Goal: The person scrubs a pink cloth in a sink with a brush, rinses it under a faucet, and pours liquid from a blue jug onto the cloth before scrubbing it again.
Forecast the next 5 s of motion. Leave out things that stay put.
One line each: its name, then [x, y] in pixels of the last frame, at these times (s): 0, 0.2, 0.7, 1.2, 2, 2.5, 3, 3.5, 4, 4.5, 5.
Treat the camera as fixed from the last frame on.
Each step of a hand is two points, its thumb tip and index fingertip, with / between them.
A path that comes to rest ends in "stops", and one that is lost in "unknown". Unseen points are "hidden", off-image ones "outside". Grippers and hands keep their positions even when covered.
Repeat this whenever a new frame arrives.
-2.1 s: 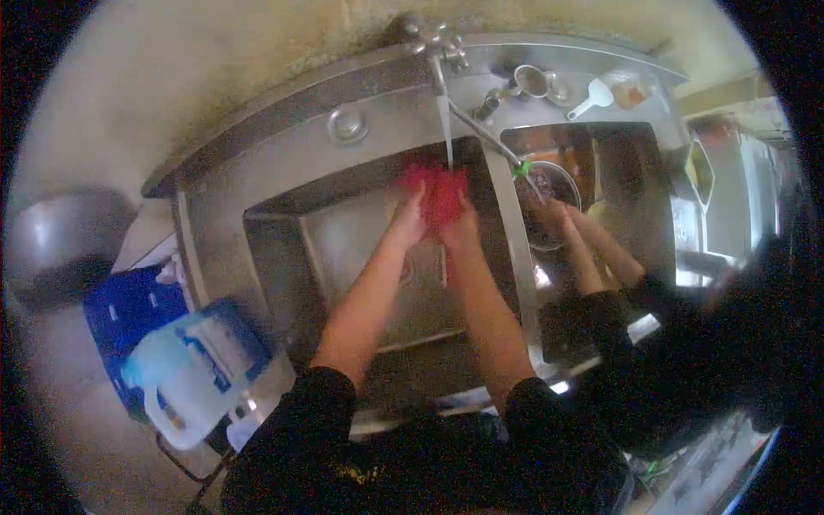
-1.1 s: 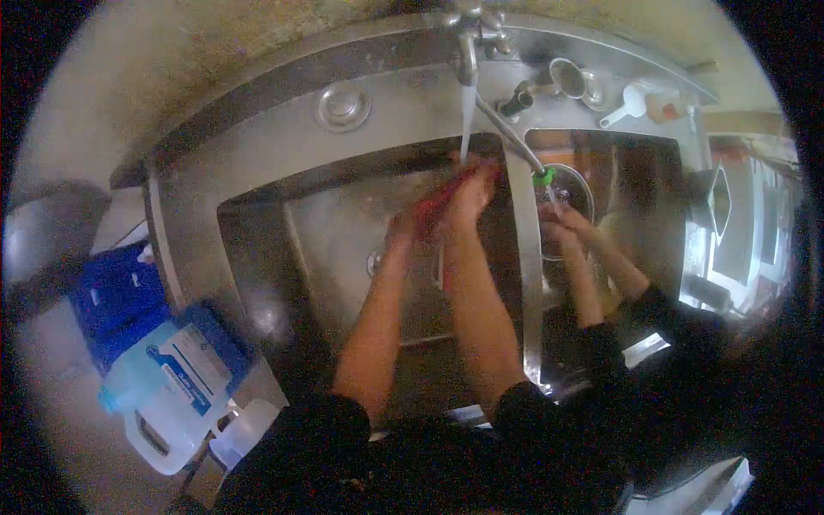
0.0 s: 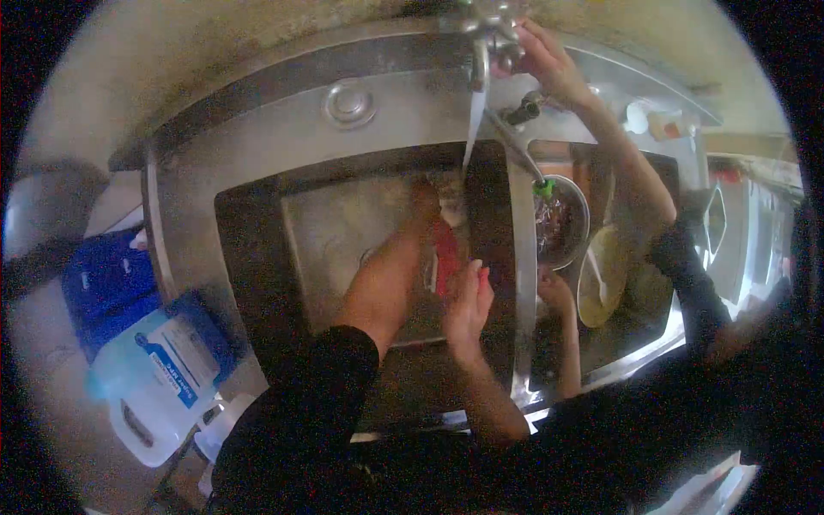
pink cloth: [445, 247] [437, 243] [453, 212] [450, 221] [452, 243] [450, 212] [443, 187] [454, 178] [371, 302] [354, 426] [377, 509]
left hand: [437, 169]/[437, 172] [416, 179]/[439, 185] [467, 163]/[478, 167] [452, 163]/[460, 168] [428, 211]/[452, 220] [440, 170]/[455, 180] [433, 196]/[413, 177] [455, 171]/[454, 169] [362, 297]/[380, 285] [267, 391]/[276, 377] [382, 482]/[372, 448]
right hand: [474, 261]/[463, 282] [489, 232]/[477, 250] [484, 234]/[466, 240] [474, 244]/[456, 257] [512, 229]/[488, 241] [461, 217]/[442, 209] [464, 166]/[444, 160] [470, 183]/[457, 178] [382, 287]/[377, 273] [429, 404]/[428, 392] [360, 511]/[363, 491]

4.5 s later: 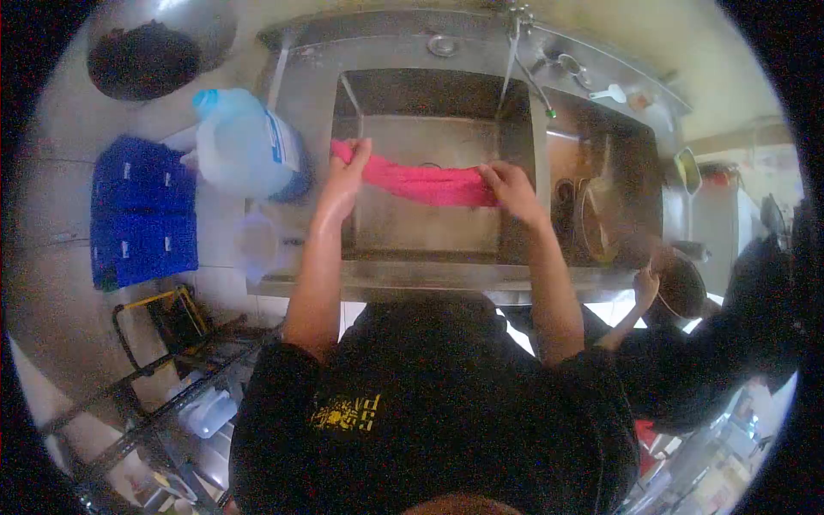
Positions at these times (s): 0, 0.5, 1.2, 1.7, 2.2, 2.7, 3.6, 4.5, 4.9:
pink cloth: [422, 182] [437, 222] [429, 201] [418, 131] [420, 169] [424, 171] [422, 178] stops
blue detergent jug: [250, 152] [250, 152] [250, 152] [250, 152] [250, 152] [250, 152] [250, 152] [246, 141] [302, 113]
left hand: [363, 144]/[367, 150] [439, 218]/[440, 179] [390, 204]/[386, 195] [379, 149]/[379, 142] [405, 195]/[402, 174] [404, 201]/[405, 160] [361, 235]/[359, 222] [326, 332]/[324, 314] [253, 317]/[264, 294]
right hand: [482, 165]/[478, 176] [431, 190]/[438, 174] [482, 197]/[488, 191] [461, 160]/[461, 153] [442, 176]/[437, 158] [452, 171]/[445, 149] [508, 13]/[513, 9] [211, 177]/[228, 143] [252, 156]/[274, 140]

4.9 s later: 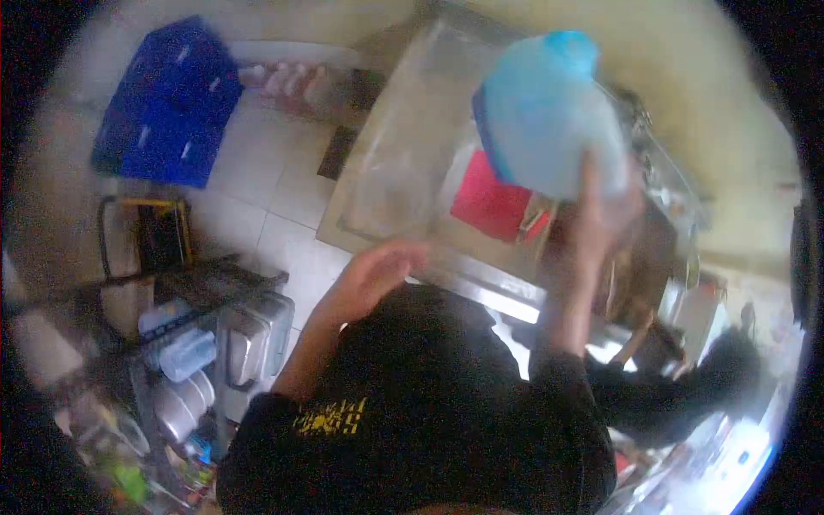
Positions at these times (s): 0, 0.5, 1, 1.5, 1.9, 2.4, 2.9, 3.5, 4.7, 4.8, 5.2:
blue detergent jug: [551, 118] [578, 299] [557, 300] [554, 283] [556, 270] [565, 261] [571, 277] [553, 275] [583, 198] [555, 159] [434, 57]
left hand: [407, 269]/[418, 248] [568, 264]/[577, 272] [548, 273]/[554, 284] [550, 255]/[558, 270] [551, 242]/[560, 260] [557, 222]/[568, 243] [566, 236]/[575, 258] [541, 242]/[551, 262] [499, 215]/[493, 224] [472, 237]/[471, 242] [447, 260]/[449, 258]
right hand: [586, 150]/[599, 151] [632, 282]/[636, 286] [604, 243]/[605, 247] [594, 218]/[596, 224] [593, 201]/[594, 208] [605, 194]/[605, 205] [620, 217]/[617, 227] [598, 199]/[593, 208] [633, 187]/[634, 194] [608, 142]/[605, 150] [436, 45]/[463, 59]

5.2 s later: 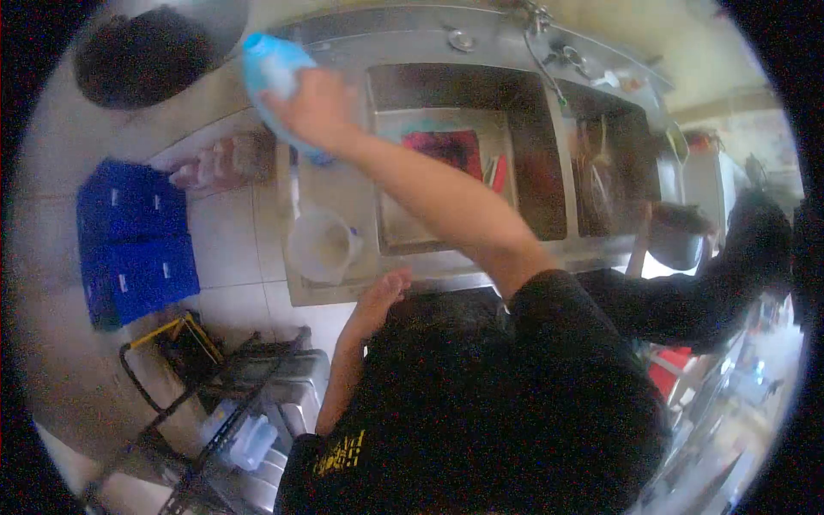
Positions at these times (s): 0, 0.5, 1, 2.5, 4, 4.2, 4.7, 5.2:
pink cloth: [444, 154] [444, 154] hidden [427, 132] [414, 134] [419, 129] hidden hidden
blue detergent jug: [288, 97] [300, 118] stops
red and white scrub brush: [496, 174] [496, 174] [503, 170] [462, 136] [435, 131] [401, 172] [410, 125] [408, 142]
left hand: [400, 280]/[407, 273] [446, 220]/[435, 212] unknown
right hand: [261, 103]/[300, 91] [475, 166]/[481, 158] [502, 177]/[508, 163] [454, 140]/[463, 132] [429, 136]/[433, 136] [421, 139]/[424, 139] [406, 131]/[414, 137] [414, 146]/[419, 143]

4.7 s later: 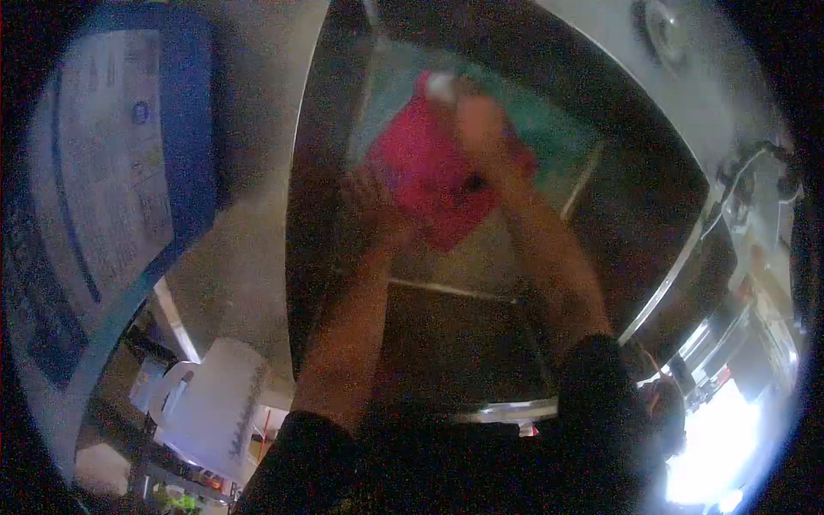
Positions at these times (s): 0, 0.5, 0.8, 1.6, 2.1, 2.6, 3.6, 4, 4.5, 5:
red and white scrub brush: [449, 94] [433, 113] [427, 110] [399, 172] [454, 86] [415, 161] [445, 169] [481, 146] [398, 152] [476, 80]
right hand: [436, 105]/[447, 118] [439, 126]/[451, 122] [437, 109]/[444, 110] [456, 128]/[467, 125] [435, 117]/[446, 119] [439, 148]/[450, 142] [465, 169]/[477, 165] [478, 153]/[490, 149] [461, 109]/[476, 106] [458, 100]/[480, 88]

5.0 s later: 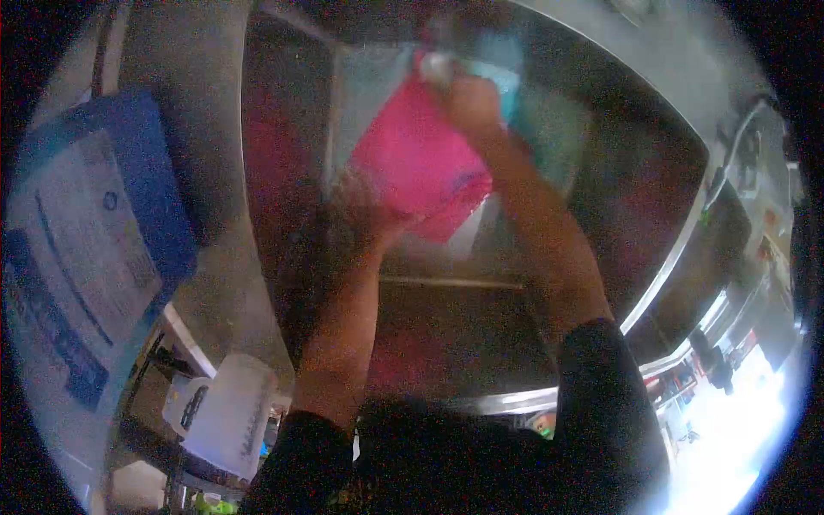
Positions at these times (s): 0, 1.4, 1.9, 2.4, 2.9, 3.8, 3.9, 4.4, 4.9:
pink cloth: [422, 157] [448, 163] [441, 168] [444, 164] [440, 165] [443, 167] [452, 161] [450, 163] [458, 184]
red and white scrub brush: [440, 72] [407, 135] [492, 99] [439, 113] [440, 113] [484, 103] [399, 142] [492, 224] [523, 142]
left hand: [420, 224]/[367, 172] [423, 168]/[388, 128] [423, 178]/[384, 137] [425, 172]/[389, 131] [422, 184]/[384, 136] [430, 208]/[388, 133] [430, 207]/[388, 132] [442, 183]/[431, 138] [471, 194]/[438, 151]
right hand: [424, 96]/[447, 79] [411, 132]/[423, 120] [459, 126]/[475, 120] [460, 109]/[477, 101] [465, 111]/[485, 104] [465, 128]/[483, 118] [429, 146]/[447, 128] [491, 211]/[510, 198] [511, 152]/[532, 142]

